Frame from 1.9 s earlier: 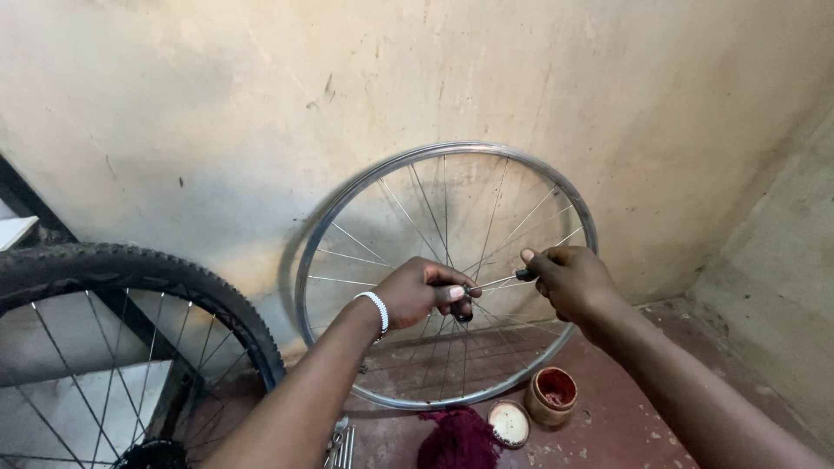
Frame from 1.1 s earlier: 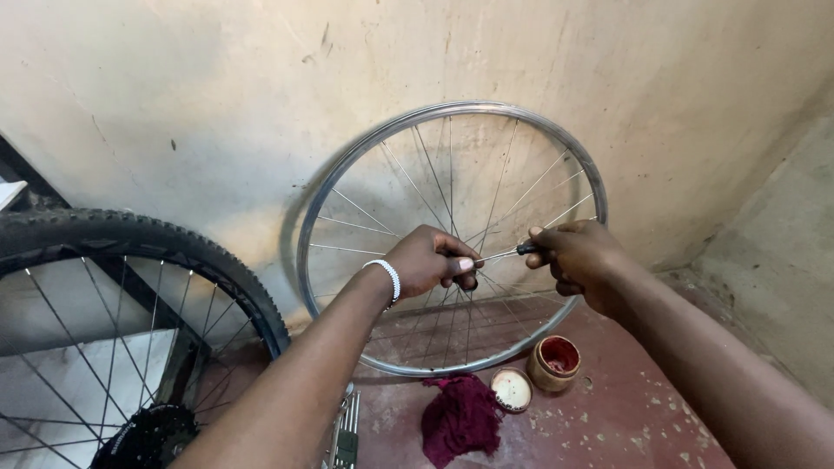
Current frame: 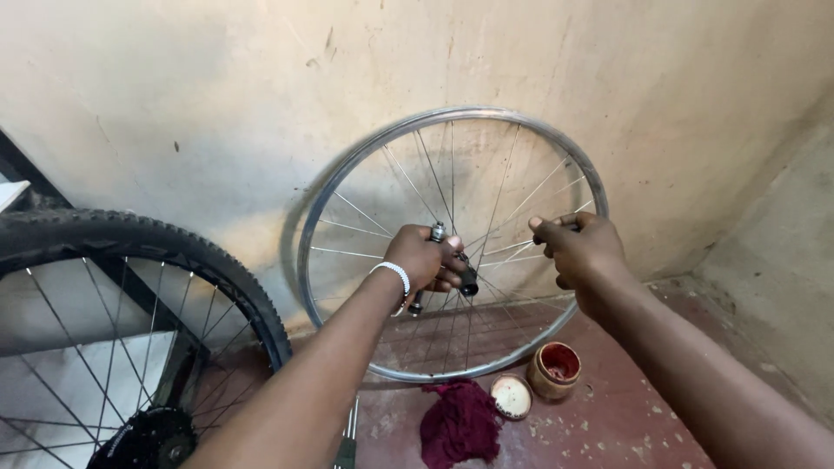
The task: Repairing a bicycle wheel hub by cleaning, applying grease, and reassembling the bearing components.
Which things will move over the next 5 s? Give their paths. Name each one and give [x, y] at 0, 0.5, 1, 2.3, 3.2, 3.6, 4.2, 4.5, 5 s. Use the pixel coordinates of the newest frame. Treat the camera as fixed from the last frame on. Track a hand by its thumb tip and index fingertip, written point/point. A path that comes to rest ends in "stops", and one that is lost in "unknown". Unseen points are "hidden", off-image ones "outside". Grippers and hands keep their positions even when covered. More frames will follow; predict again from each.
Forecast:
black-handled screwdriver: [538, 238] [520, 240] [497, 251] hidden hidden [525, 428] [521, 432] [528, 425] [544, 425]
metal hub axle: [426, 270] [447, 273] [446, 264] [451, 405] [457, 413] [466, 415] [478, 417] [489, 420] [506, 408]
left hand: [456, 241]/[458, 248] [474, 244]/[470, 250] [455, 221]/[464, 231] [460, 394]/[460, 403] [464, 401]/[472, 410] [507, 416]/[507, 423] [477, 420]/[478, 417] [480, 411]/[476, 406] [506, 413]/[499, 394]
right hand: [537, 229]/[547, 235] [523, 242]/[524, 241] [485, 250]/[488, 249] [481, 418]/[484, 392] [483, 400]/[476, 422] [515, 412]/[502, 426] [530, 401]/[518, 402] [540, 395]/[531, 388] [518, 412]/[510, 427]

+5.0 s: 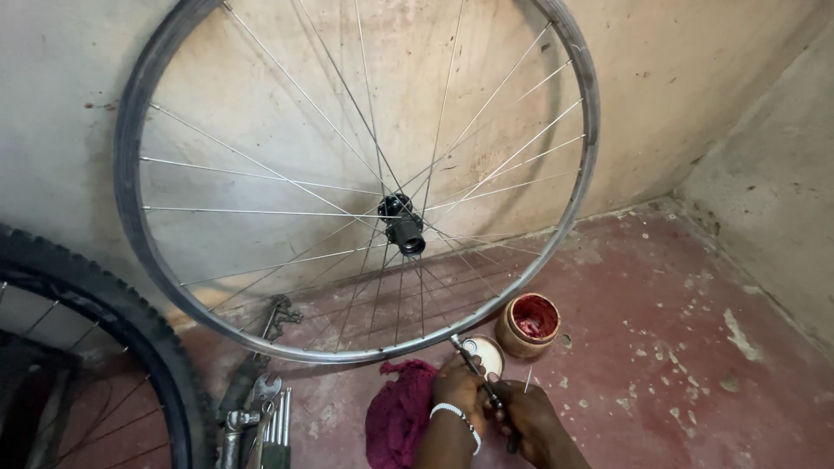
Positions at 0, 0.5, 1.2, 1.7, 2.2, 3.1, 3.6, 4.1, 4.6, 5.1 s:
silver bicycle wheel without tire: [362, 162] [362, 162] [362, 162] [362, 162] [362, 162] [362, 162] [345, 129] [290, 153] [223, 168] [226, 165]
black-handled screwdriver: [525, 388] hidden hidden [573, 419] stops
metal hub axle: [480, 374] [497, 368] [488, 363] [465, 456] stops
maroon cleaning rag: [397, 414] [397, 414] [431, 396] [399, 414] [405, 398] [371, 340] [363, 270] [397, 328] [349, 339] [376, 330]
left hand: [480, 376]/[471, 354] [436, 383]/[437, 370] [393, 385]/[391, 399] [362, 251]/[343, 270] [320, 297]/[334, 307] [309, 196]/[309, 187] [188, 13]/outside outside/[117, 105] outside/[103, 37] outside/[101, 37]
right hand: [495, 379]/[486, 399] [536, 368]/[517, 381] [530, 375]/[532, 377] [463, 337]/[417, 368] [472, 319]/[443, 336] [417, 224]/[390, 247] [375, 220]/[408, 198] [449, 227]/[446, 229] [391, 253]/[414, 244] [442, 241]/[429, 241]

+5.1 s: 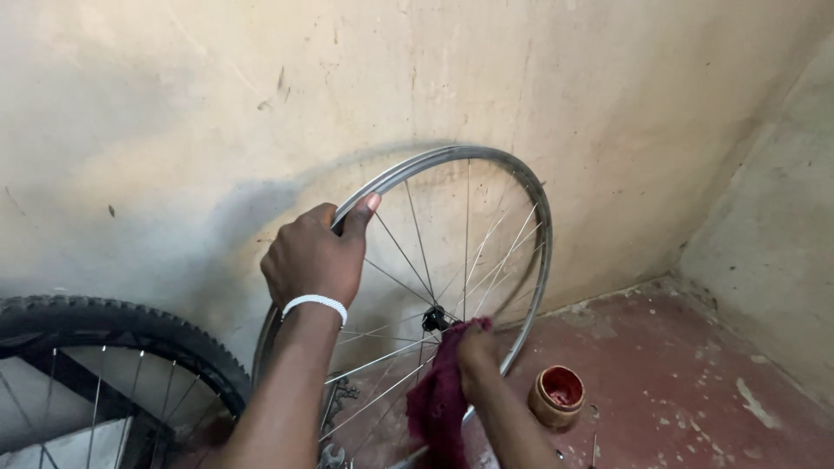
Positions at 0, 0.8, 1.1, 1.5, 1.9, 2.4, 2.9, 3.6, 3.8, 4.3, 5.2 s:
silver bicycle wheel without tire: [417, 310] [401, 315] [406, 316] [410, 317] [411, 317] [415, 315] [409, 314] [406, 309] [397, 305] [403, 306] [396, 303]
maroon cleaning rag: [440, 391] [445, 401] [438, 393] [449, 405] [443, 402] [449, 403] [438, 398] [489, 411] [482, 368] [454, 383] [443, 368]
left hand: [370, 194]/[345, 250] [377, 196]/[363, 222] [380, 197]/[366, 221] [379, 198]/[367, 219] [375, 195]/[362, 234] [377, 195]/[364, 227] [375, 194]/[363, 224] [400, 194]/[376, 212] [412, 197]/[374, 202] [418, 216]/[401, 224] [420, 211]/[405, 218]
right hand: [479, 325]/[468, 324] [470, 322]/[462, 324] [464, 316]/[473, 332] [460, 330]/[450, 331] [454, 333]/[469, 332] [464, 331]/[457, 333] [458, 324]/[465, 330] [493, 347]/[484, 351] [483, 320]/[494, 315] [438, 349]/[441, 321] [434, 321]/[458, 292]

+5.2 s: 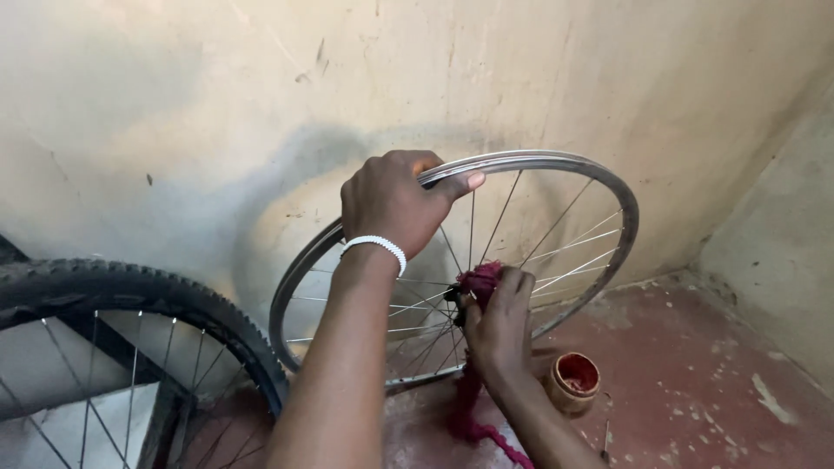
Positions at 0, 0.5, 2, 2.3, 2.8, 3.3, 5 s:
silver bicycle wheel without tire: [453, 274] [458, 281] [442, 280] [453, 279] [455, 273] [465, 271] [511, 350]
maroon cleaning rag: [472, 352] [477, 370] [481, 376] [490, 366] [479, 380] [470, 376] [493, 424]
left hand: [468, 186]/[449, 193] [456, 189]/[437, 199] [466, 171]/[431, 185] [471, 170]/[427, 173] [475, 175]/[425, 170] [475, 183]/[431, 183] [520, 206]/[510, 236]
right hand: [464, 304]/[489, 276] [465, 329]/[467, 306] [518, 320]/[523, 328] [533, 312]/[541, 314] [502, 316]/[510, 300] [493, 320]/[479, 309] [533, 339]/[519, 344]

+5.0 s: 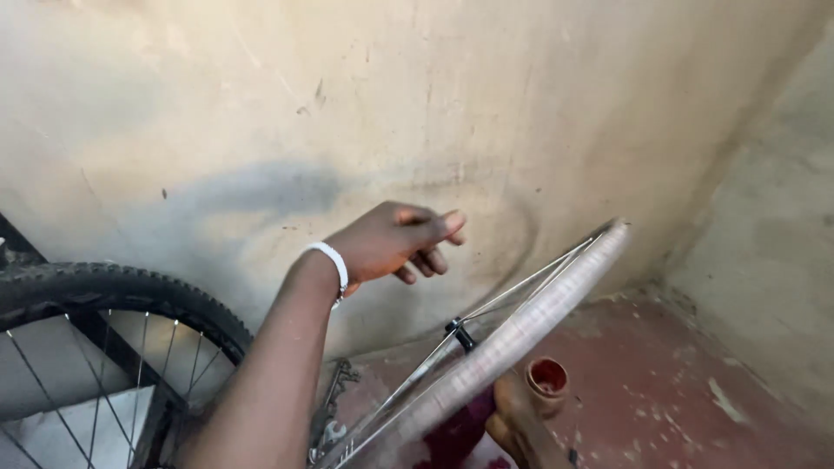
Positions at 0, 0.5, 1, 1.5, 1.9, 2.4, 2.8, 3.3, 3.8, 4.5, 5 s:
silver bicycle wheel without tire: [476, 358] [570, 397] [496, 350] [366, 306] [390, 303] [402, 292] [413, 288] stops
maroon cleaning rag: [459, 427] [505, 434] [543, 413] [585, 391] [437, 308] [442, 309] [427, 355] [422, 368] [417, 387] [422, 390] [427, 402]
left hand: [457, 217]/[455, 244] [533, 426]/[499, 356] [503, 366]/[473, 339] [406, 332]/[404, 316] [419, 335]/[415, 324] [415, 325]/[415, 319] [416, 318]/[417, 314] [416, 313]/[415, 314] [409, 319]/[415, 314] [416, 320]/[418, 318] [417, 323]/[423, 320]
right hand: [496, 347]/[484, 352] [564, 444]/[553, 449] unknown

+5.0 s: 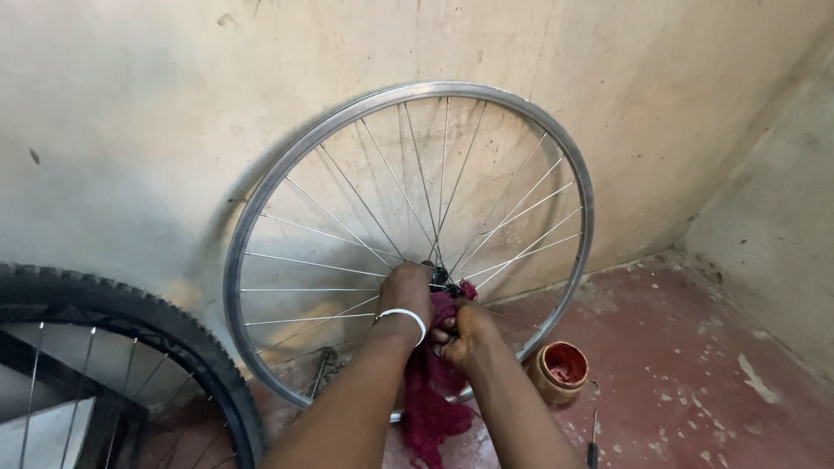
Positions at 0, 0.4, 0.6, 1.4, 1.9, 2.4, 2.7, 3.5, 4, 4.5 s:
maroon cleaning rag: [433, 384] [429, 390] [430, 396] [483, 422] [517, 466] hidden hidden hidden hidden hidden
jar of red grease: [558, 373] [558, 373] [558, 373] [558, 373] [558, 373] [558, 373] [583, 379] [598, 329] [519, 311] [545, 341]
left hand: [418, 296]/[425, 292] [414, 294]/[424, 288] [417, 293]/[425, 292] [437, 297]/[436, 284] [518, 390]/[517, 408] [535, 445]/[512, 427] [551, 426]/[537, 437] [501, 236]/[508, 268] [479, 249]/[489, 285] [507, 265]/[520, 311]
right hand: [450, 302]/[448, 303] [445, 297]/[453, 291] [448, 299]/[445, 307] [524, 381]/[501, 381] [522, 425]/[508, 414] unknown

